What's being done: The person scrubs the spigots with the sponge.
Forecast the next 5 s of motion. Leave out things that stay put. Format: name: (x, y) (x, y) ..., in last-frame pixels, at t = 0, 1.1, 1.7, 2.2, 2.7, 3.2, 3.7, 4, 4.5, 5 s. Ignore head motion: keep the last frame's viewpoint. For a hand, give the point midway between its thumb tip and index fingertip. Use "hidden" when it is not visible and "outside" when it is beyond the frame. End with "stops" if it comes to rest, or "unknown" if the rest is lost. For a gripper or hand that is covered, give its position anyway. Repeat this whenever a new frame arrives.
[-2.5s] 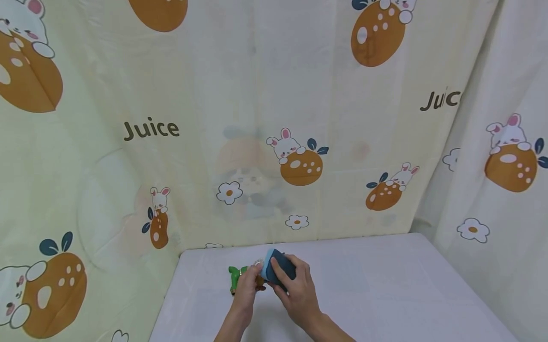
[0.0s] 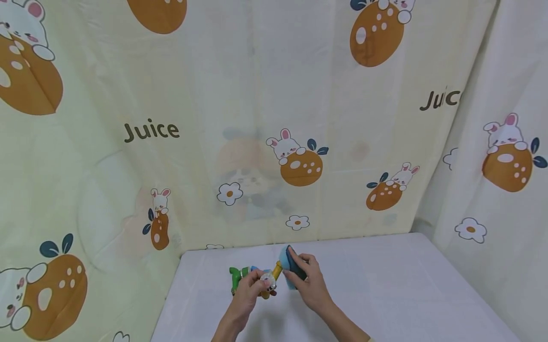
blue two-layer sponge: (291, 266) (284, 273) (280, 272) (289, 269) (286, 273) (285, 267) (284, 268) (282, 269) (283, 268) (288, 264)
yellow spigot: (271, 279) (263, 265) (265, 283) (268, 277) (261, 263) (266, 266) (270, 287) (273, 292) (272, 292) (279, 291)
left hand: (280, 273) (272, 260) (271, 255) (268, 257) (260, 259) (279, 260) (286, 270) (285, 275) (289, 276) (294, 279)
right hand: (295, 256) (290, 262) (286, 264) (292, 258) (295, 263) (294, 261) (292, 263) (288, 264) (289, 260) (294, 254)

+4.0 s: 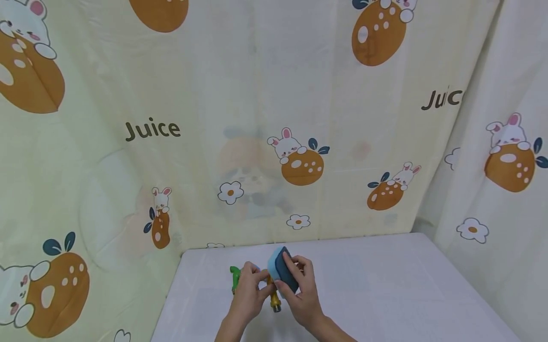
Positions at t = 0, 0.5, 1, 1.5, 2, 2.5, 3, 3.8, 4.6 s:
blue two-layer sponge: (283, 268) (284, 267) (288, 263) (293, 260) (300, 267) (306, 270) (308, 270) (305, 270) (300, 269)
yellow spigot: (273, 291) (273, 291) (280, 290) (282, 296) (270, 303) (266, 313) stops
light blue spigot: (259, 273) (259, 273) (259, 273) (259, 273) (259, 273) (259, 273) (259, 273) (268, 277) (275, 265)
left hand: (286, 274) (289, 275) (295, 278) (299, 287) (281, 296) (277, 307) (278, 299) (283, 277) (285, 258)
right hand: (289, 264) (289, 259) (295, 254) (302, 250) (308, 255) (313, 259) (315, 259) (313, 260) (309, 257)

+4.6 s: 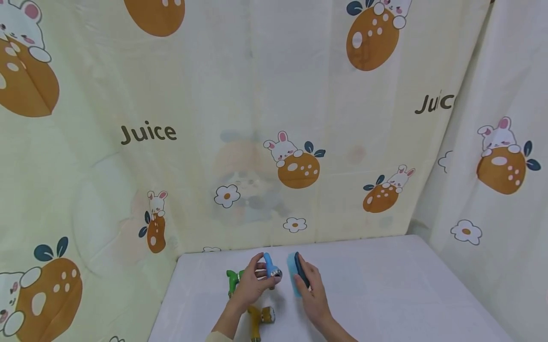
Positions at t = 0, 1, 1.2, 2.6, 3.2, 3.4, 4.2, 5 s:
blue two-layer sponge: (297, 272) (285, 272) (285, 271) (290, 262) (294, 264) (291, 266) (283, 271) (286, 264)
light blue spigot: (271, 268) (278, 285) (278, 285) (287, 283) (285, 282) (277, 276) (276, 272) (286, 282)
left hand: (281, 261) (291, 266) (290, 265) (300, 278) (296, 275) (287, 267) (287, 266) (295, 271)
right hand: (305, 260) (297, 261) (297, 260) (299, 256) (305, 252) (303, 254) (293, 263) (299, 254)

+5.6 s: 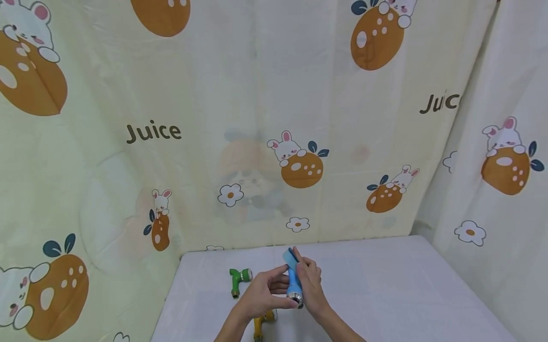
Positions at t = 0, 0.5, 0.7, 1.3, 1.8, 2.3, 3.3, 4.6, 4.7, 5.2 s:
blue two-layer sponge: (291, 259) (294, 257) (294, 264) (287, 271) (287, 266) (289, 262) (290, 259) (290, 264) stops
light blue spigot: (294, 285) (292, 285) (281, 274) (274, 265) (279, 269) (283, 272) (287, 274) (267, 260) (266, 261) (274, 286)
left hand: (303, 277) (300, 276) (289, 268) (283, 260) (287, 263) (291, 266) (295, 270) (278, 254) (279, 255) (285, 272)
right hand: (304, 252) (306, 250) (305, 251) (297, 261) (298, 256) (300, 255) (303, 252) (297, 260) (296, 261) (291, 264)

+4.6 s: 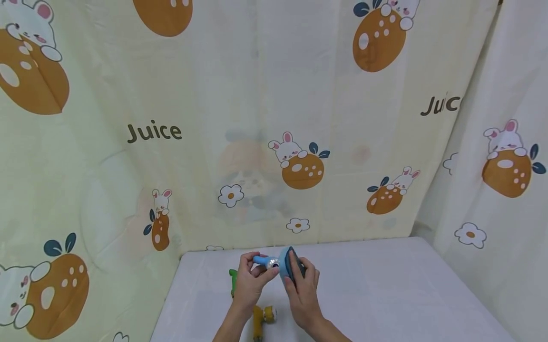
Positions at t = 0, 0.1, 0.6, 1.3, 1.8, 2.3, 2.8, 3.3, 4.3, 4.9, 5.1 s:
blue two-layer sponge: (290, 265) (289, 264) (287, 264) (290, 264) (290, 261) (296, 255) (292, 256) (289, 268) (285, 269) (284, 266) (284, 264)
light blue spigot: (267, 261) (266, 262) (274, 287) (275, 284) (274, 284) (284, 284) (284, 287) (274, 271) (278, 275) stops
left hand: (278, 255) (279, 256) (285, 273) (291, 271) (290, 272) (294, 276) (295, 282) (283, 264) (289, 268) stops
right hand: (297, 261) (296, 262) (291, 265) (293, 266) (296, 263) (302, 253) (304, 251) (299, 257) stops

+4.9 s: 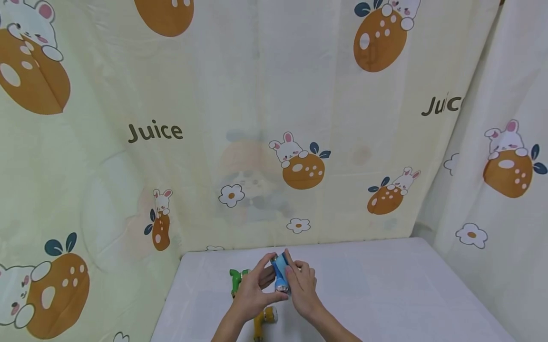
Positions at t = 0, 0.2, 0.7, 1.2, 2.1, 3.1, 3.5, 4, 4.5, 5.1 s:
light blue spigot: (280, 276) (281, 276) (279, 270) (280, 269) (274, 267) (273, 263) (271, 263) (268, 262) (277, 271) (277, 270)
left hand: (290, 268) (291, 267) (288, 263) (288, 263) (280, 260) (278, 256) (275, 256) (276, 258) (286, 264) (283, 263)

